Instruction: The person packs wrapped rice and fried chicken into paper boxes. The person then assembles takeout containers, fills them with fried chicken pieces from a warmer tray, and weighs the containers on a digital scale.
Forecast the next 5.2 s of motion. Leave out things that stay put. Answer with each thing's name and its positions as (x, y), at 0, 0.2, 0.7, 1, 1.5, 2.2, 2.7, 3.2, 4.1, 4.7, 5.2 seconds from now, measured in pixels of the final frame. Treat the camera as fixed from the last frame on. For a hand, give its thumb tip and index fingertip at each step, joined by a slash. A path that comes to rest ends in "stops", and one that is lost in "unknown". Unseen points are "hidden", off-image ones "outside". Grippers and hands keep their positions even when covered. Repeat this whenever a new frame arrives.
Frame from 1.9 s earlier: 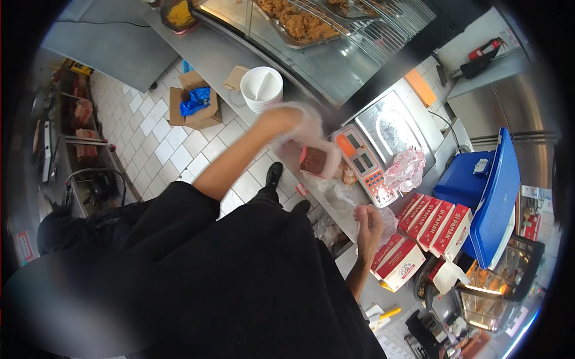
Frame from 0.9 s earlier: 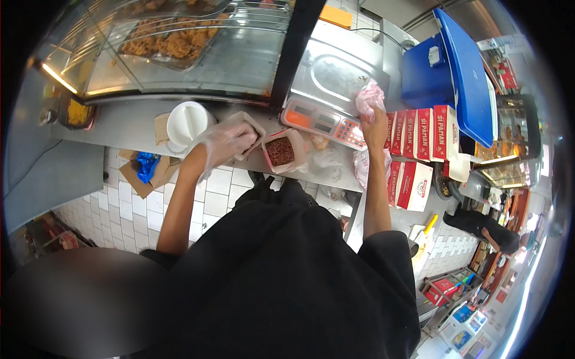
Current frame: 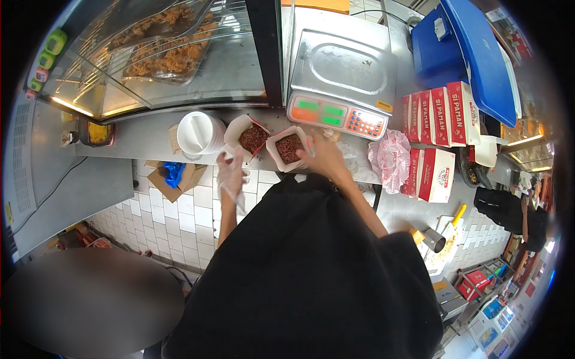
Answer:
red and white paper takeout box: (247, 137) (242, 142) (310, 113) (329, 61) stops
red and white paper takeout box: (290, 148) (296, 148) (389, 80) (386, 74) stops
metal tray of fried chicken: hidden hidden hidden hidden hidden hidden hidden (146, 37) (158, 53) (162, 69) (172, 64)
sliding glass warmer door: (211, 58) (211, 58) (211, 58) (211, 58) (211, 58) (211, 58) (211, 58) (90, 90) (79, 89) stops
left hand: (238, 150)/(232, 158) (231, 151)/(235, 154) (285, 110)/(286, 113) (311, 61)/(304, 59) (266, 118)/(270, 106) (256, 111)/(263, 103) (236, 121)/(243, 115) (236, 112)/(238, 92) (113, 99)/(119, 95) (241, 69)/(236, 40) (238, 54)/(245, 34)
right hand: (306, 147)/(314, 139) (317, 147)/(320, 148) (397, 81)/(395, 84) (376, 122)/(380, 119) (356, 142)/(369, 129) (361, 146)/(368, 130) (268, 134)/(274, 92) (137, 116)/(146, 74) (171, 111)/(169, 107) (166, 141)/(163, 126) (185, 123)/(182, 109)

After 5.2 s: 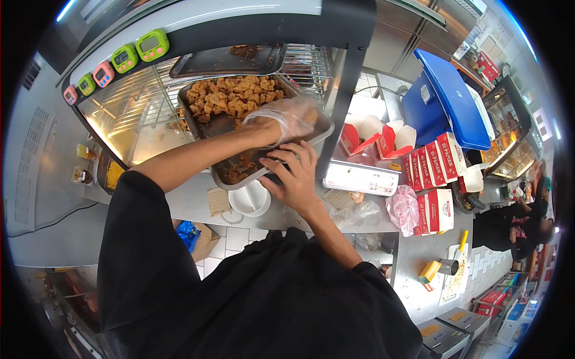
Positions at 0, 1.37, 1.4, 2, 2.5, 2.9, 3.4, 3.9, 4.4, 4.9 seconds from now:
metal tray of fried chicken: (252, 126) (262, 133) (263, 128) (266, 123) stops
handful of fried chicken bits: hidden (253, 100) (257, 93) (403, 118) (391, 138) (393, 144) (393, 144) (393, 144) (393, 144) hidden
handful of fried chicken bits: hidden hidden hidden hidden hidden hidden hidden (264, 117) (278, 99) (401, 127)
left hand: (309, 127)/(308, 112) (267, 106)/(260, 96) (272, 102)/(264, 93) (399, 117)/(400, 114) (396, 141)/(392, 135) (420, 140)/(414, 129) (246, 122)/(243, 110) (269, 128)/(268, 115) (292, 111)/(288, 97) (412, 130)/(404, 118)
right hand: (263, 179)/(266, 165) (289, 177)/(298, 172) (294, 176)/(302, 172) (372, 209)/(375, 209) (390, 219)/(393, 219) (381, 210)/(389, 202) (373, 200)/(389, 186) (373, 204)/(382, 193) (371, 208)/(374, 201) (369, 211)/(371, 204)

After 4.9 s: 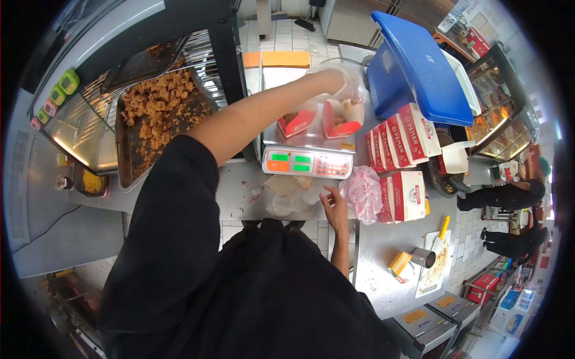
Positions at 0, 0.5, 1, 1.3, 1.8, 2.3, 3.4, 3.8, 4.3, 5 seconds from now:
handful of fried chicken bits: hidden hidden hidden (183, 95) (334, 91) (343, 116) hidden hidden hidden hidden
handful of fried chicken bits: hidden hidden hidden hidden hidden hidden hidden hidden (162, 135) (347, 93)
left hand: (358, 103)/(351, 89) (190, 110)/(194, 111) (176, 99)/(189, 90) (181, 100)/(185, 91) (325, 97)/(325, 86) (272, 93)/(266, 87) (170, 126)/(166, 124) (157, 131)/(164, 121) (162, 142)/(165, 129) (342, 97)/(341, 85)
right hand: (321, 196)/(325, 188) (336, 201)/(339, 194) (308, 209)/(312, 201) (309, 211)/(312, 203) (317, 196)/(320, 187) (322, 204)/(323, 196) (310, 198)/(313, 189) (311, 201)/(313, 192) (315, 201)/(317, 193) (323, 197)/(324, 187)

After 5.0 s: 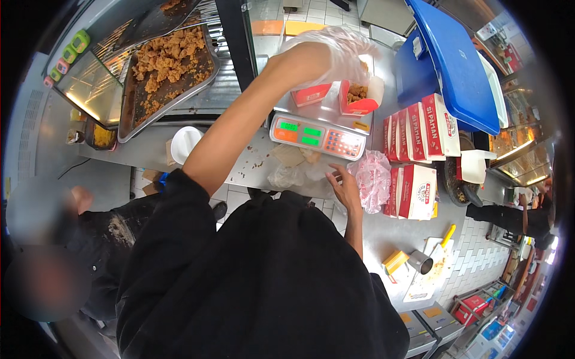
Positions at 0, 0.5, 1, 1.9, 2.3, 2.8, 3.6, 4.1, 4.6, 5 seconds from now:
handful of fried chicken bits: (363, 66) (361, 89) hidden hidden hidden hidden hidden hidden hidden hidden
left hand: (357, 70)/(358, 58) (184, 76)/(184, 65) (170, 99)/(174, 89) (170, 72)/(169, 64) (156, 59)/(161, 48) (173, 61)/(174, 54) (150, 74)/(154, 69) (160, 83)/(158, 81) (162, 89)/(170, 77) (150, 80)/(160, 69)
right hand: (328, 176)/(331, 166) (334, 180)/(336, 171) (316, 158)/(318, 148) (320, 169)/(322, 159) (324, 168)/(327, 158) (332, 176)/(334, 166) (345, 179)/(348, 169) (339, 174)/(340, 165) stops

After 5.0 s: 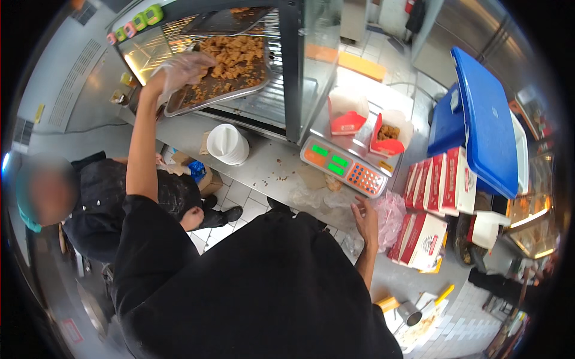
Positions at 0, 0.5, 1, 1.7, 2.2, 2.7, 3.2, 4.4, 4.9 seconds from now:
large fried chicken piece: hidden hidden hidden hidden hidden hidden hidden (209, 47) (275, 62)
left hand: (205, 72)/(216, 65) (408, 117)/(409, 103) (333, 109)/(336, 102) (187, 92)/(188, 93) (225, 77)/(228, 47) (240, 70)/(239, 43) (251, 64)/(250, 38) (218, 62)/(217, 59) (292, 61)/(297, 51)
right hand: (353, 206)/(357, 198) (357, 206)/(360, 198) (362, 208)/(368, 198) (350, 199)/(377, 191) (354, 194)/(380, 186) (354, 195)/(375, 193) (361, 188)/(375, 187) stops

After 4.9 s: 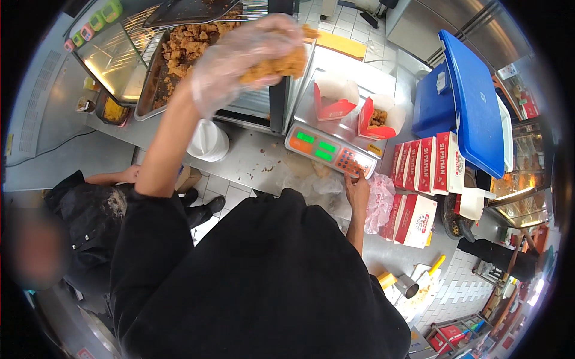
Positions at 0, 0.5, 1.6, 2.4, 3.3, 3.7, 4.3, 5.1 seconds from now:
large fried chicken piece: (277, 63) (334, 91) (334, 97) stops
left hand: (289, 56)/(293, 43) (336, 84)/(336, 79) (297, 88)/(290, 79) (193, 68)/(197, 49) (344, 90)/(334, 80) (347, 105)/(344, 83) (189, 82)/(200, 66) (183, 67)/(186, 60)
right hand: (346, 173)/(359, 169) (346, 177)/(358, 169) (348, 185)/(350, 179) (324, 182)/(328, 177) (324, 185)/(327, 172) (472, 122)/(489, 130) (340, 148)/(340, 132) (344, 159)/(344, 148)

